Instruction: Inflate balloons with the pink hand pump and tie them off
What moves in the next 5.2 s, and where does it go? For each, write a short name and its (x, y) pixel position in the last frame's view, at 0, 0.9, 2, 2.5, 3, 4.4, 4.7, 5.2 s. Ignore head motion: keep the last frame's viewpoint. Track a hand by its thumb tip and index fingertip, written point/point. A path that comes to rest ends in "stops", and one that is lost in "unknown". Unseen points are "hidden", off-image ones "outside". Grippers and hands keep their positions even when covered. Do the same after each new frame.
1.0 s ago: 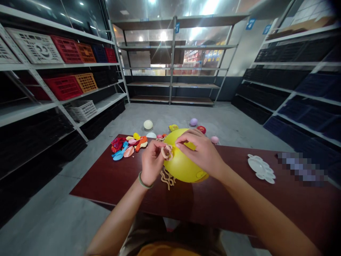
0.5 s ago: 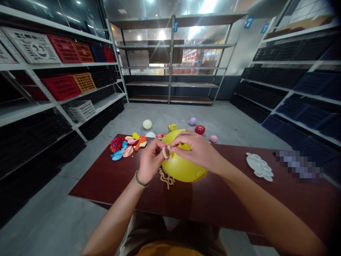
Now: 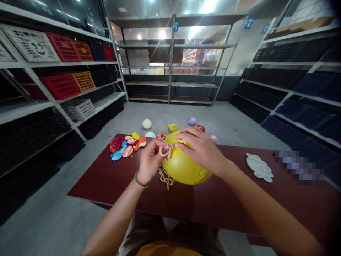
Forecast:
yellow balloon: (185, 159) (183, 152) (178, 127) (174, 132) hidden (168, 136) stops
peach balloon: (127, 151) (127, 151) (127, 151) (127, 151) (127, 151) (124, 150) (124, 151) (140, 148)
tan balloon tie cord: (166, 151) (164, 149) (165, 142) (177, 164) hidden hidden hidden hidden
left hand: (170, 147)/(167, 147) (168, 145)/(166, 148) (168, 140)/(165, 140) (181, 162)/(179, 163) (169, 145)/(168, 133) (116, 153)/(119, 151) (115, 152)/(119, 151) (124, 150)/(128, 150)
right hand: (177, 143)/(174, 142) (186, 141)/(181, 144) (203, 132)/(210, 117) (191, 141)/(200, 128) unknown

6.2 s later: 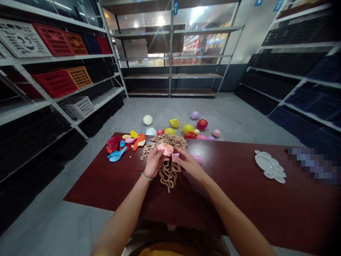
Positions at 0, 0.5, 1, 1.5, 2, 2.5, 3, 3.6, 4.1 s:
peach balloon: (166, 149) (166, 148) (155, 149) (143, 148) (137, 145) (133, 146) (133, 147) (139, 148) (134, 141)
pink hand pump: (192, 159) (192, 159) (192, 159) (178, 159) (184, 159) (179, 163) (180, 162) (176, 163) (174, 163)
left hand: (164, 149)/(166, 148) (162, 146)/(164, 150) (156, 144)/(166, 148) (154, 145)/(158, 141) (146, 143)/(147, 138) (143, 142)/(142, 137) (145, 142)/(144, 138) (149, 142)/(152, 141) (139, 132)/(143, 136)
right hand: (173, 158)/(172, 151) (178, 149)/(179, 152) (162, 146)/(166, 150) (168, 150)/(169, 149) (188, 163)/(182, 152) (181, 169)/(174, 155) (181, 168)/(175, 155) (177, 169)/(174, 153) (176, 170)/(174, 155)

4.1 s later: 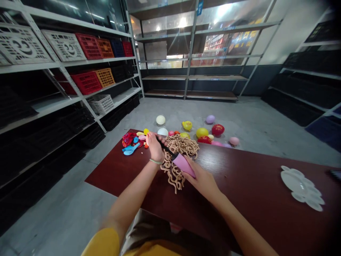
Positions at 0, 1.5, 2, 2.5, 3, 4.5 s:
peach balloon: (149, 138) (154, 121) (128, 123) (136, 123) (153, 123) (142, 114)
pink hand pump: (184, 165) (182, 168) (179, 169) (177, 170) (183, 168) (183, 167)
left hand: (153, 130)/(156, 135) (163, 132)/(165, 139) (143, 124)/(145, 129) (146, 127)/(147, 133) (161, 132)/(164, 139) (155, 126)/(158, 133)
right hand: (185, 172)/(185, 156) (182, 174)/(184, 162) (181, 177)/(181, 164) (179, 178)/(179, 164) (183, 175)/(184, 162) (184, 175)/(185, 162)

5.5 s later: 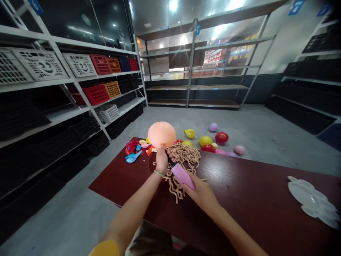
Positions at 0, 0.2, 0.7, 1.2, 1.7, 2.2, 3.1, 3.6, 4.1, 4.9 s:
peach balloon: (161, 134) (146, 126) (153, 128) (129, 124) (175, 126) (136, 127) (130, 135) (157, 125) (144, 141) (148, 138)
left hand: (164, 143)/(166, 150) (152, 137)/(154, 142) (160, 140)/(162, 147) (149, 125)/(151, 130) (169, 138)/(171, 146) (158, 127)/(160, 133) (153, 131)/(156, 136) (159, 136)/(161, 142) (168, 143)/(170, 150) (168, 142)/(170, 148)

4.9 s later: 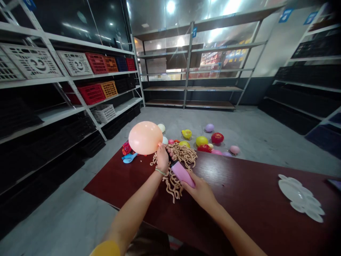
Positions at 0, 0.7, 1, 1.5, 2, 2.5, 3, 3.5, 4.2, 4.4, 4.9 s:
peach balloon: (145, 138) (139, 128) (153, 129) (138, 133) (138, 113) (147, 137) (138, 123) (137, 134) (138, 128) (144, 127) (152, 128)
pink hand pump: (183, 175) (182, 175) (182, 177) (181, 177) (181, 174) (182, 174) (181, 174) (182, 174) (185, 166) (184, 167) (187, 169)
left hand: (165, 142)/(167, 148) (160, 135)/(163, 141) (163, 137)/(164, 143) (159, 137)/(163, 144) (154, 128)/(157, 133) (165, 140)/(168, 147) (158, 134)/(161, 141) (154, 141)/(158, 145) (151, 144)/(153, 151) (153, 145)/(155, 152) (161, 148)/(160, 156)
right hand: (183, 182)/(184, 170) (183, 181)/(184, 170) (181, 181)/(182, 170) (182, 182)/(182, 170) (182, 182)/(182, 170) (182, 182)/(183, 170) (182, 182)/(184, 170) (184, 182)/(184, 168) (192, 172)/(187, 163) (190, 173)/(187, 162) (194, 167)/(189, 155)

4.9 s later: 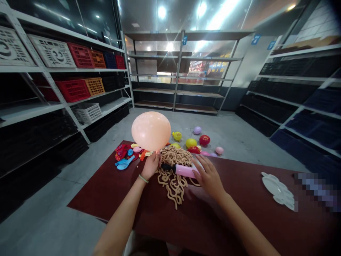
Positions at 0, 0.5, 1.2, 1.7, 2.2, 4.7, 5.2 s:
peach balloon: (151, 131) (201, 131) (215, 153) (221, 160) (220, 162) (187, 191) (199, 172)
left hand: (161, 152)/(160, 160) (185, 156)/(180, 160) (190, 162)/(183, 172) (188, 164)/(186, 166) (189, 165)/(183, 164) (157, 175)/(156, 173) (167, 170)/(166, 168)
right hand: (195, 170)/(191, 159) (190, 155)/(176, 147) (194, 162)/(189, 159) (200, 164)/(194, 162) (199, 162)/(194, 162) unknown

